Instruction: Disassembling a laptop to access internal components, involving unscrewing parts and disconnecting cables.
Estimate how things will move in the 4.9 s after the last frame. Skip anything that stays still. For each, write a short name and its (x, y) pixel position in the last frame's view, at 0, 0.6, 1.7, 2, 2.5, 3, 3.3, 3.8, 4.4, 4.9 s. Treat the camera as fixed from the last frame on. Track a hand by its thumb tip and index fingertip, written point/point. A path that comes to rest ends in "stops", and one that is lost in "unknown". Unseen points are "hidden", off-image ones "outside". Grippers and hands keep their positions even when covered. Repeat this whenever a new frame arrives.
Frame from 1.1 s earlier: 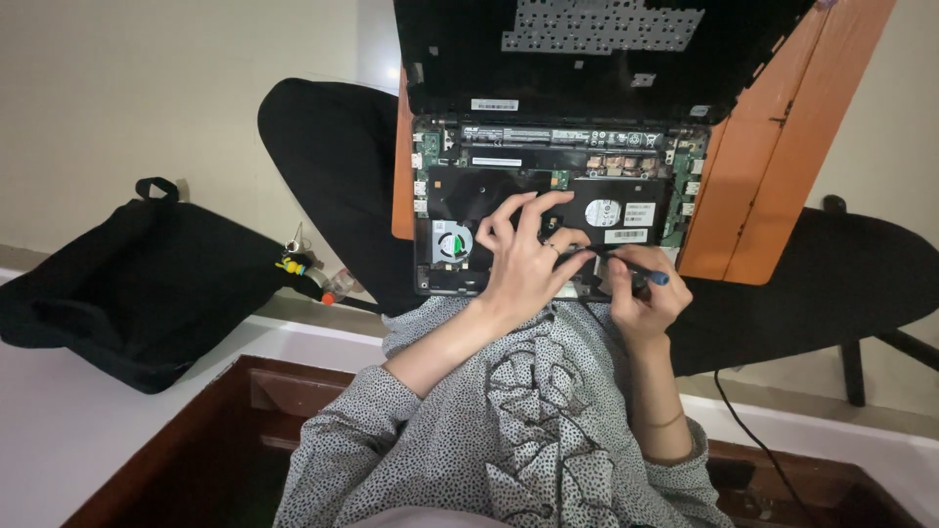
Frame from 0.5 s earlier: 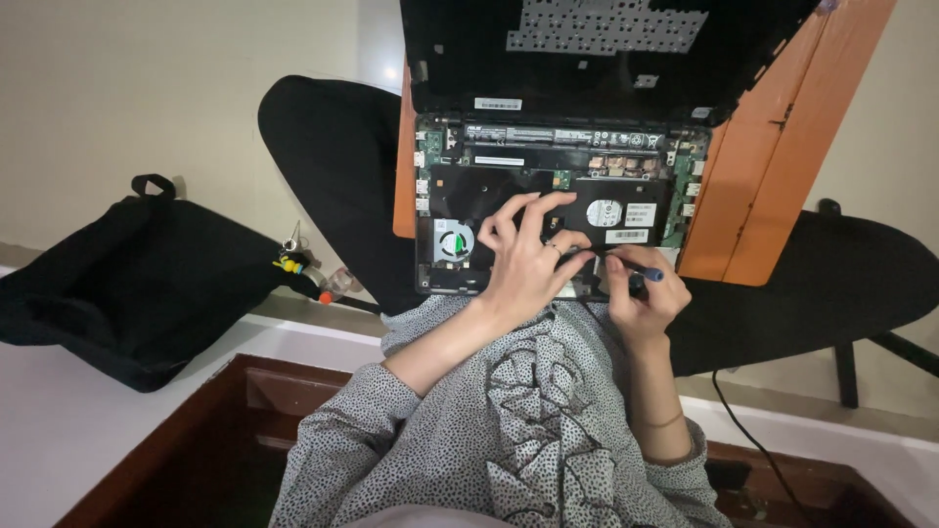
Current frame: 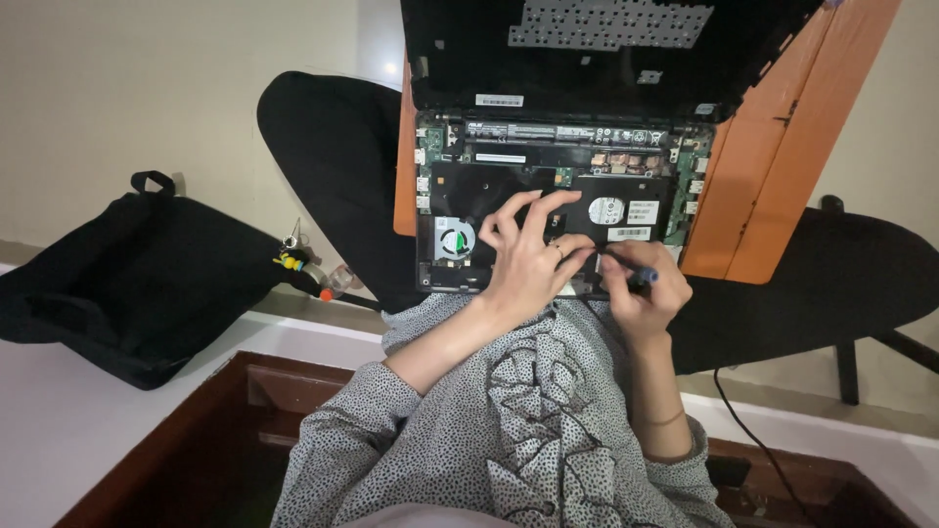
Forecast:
blue-handled screwdriver: (629, 265) (630, 265) (620, 267) (612, 274) (612, 270) stops
right hand: (606, 250)/(615, 247) (602, 249)/(608, 250) (609, 269)/(618, 258) (607, 271)/(615, 266) (611, 275)/(614, 269) (609, 274)/(612, 270) (617, 270)/(634, 269) (614, 273)/(624, 268) (607, 272)/(622, 267) (604, 262)/(605, 256)

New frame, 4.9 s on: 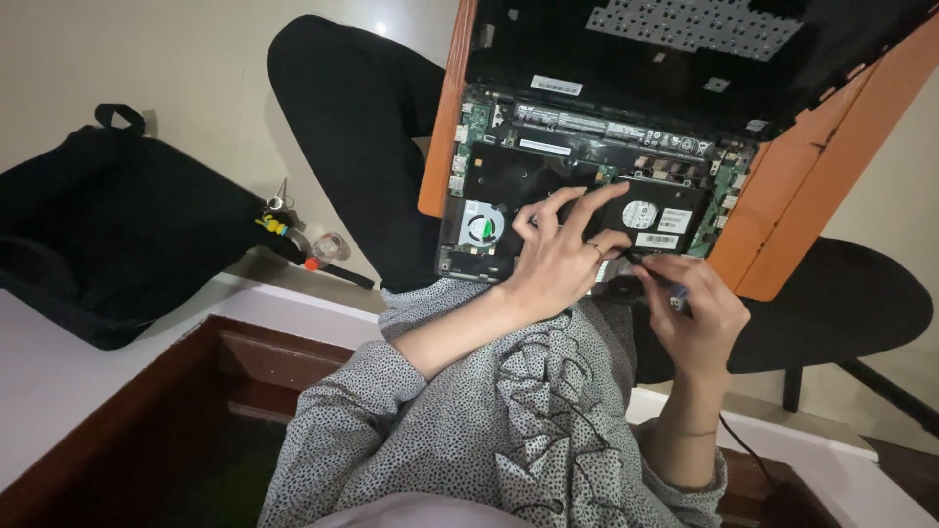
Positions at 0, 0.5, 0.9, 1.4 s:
left hand: (614, 244)/(620, 240) (568, 262)/(619, 232) (560, 260)/(607, 233) (559, 256)/(605, 238)
right hand: (640, 269)/(646, 263) (634, 259)/(645, 261) (624, 255)/(626, 258) (625, 253)/(632, 255)

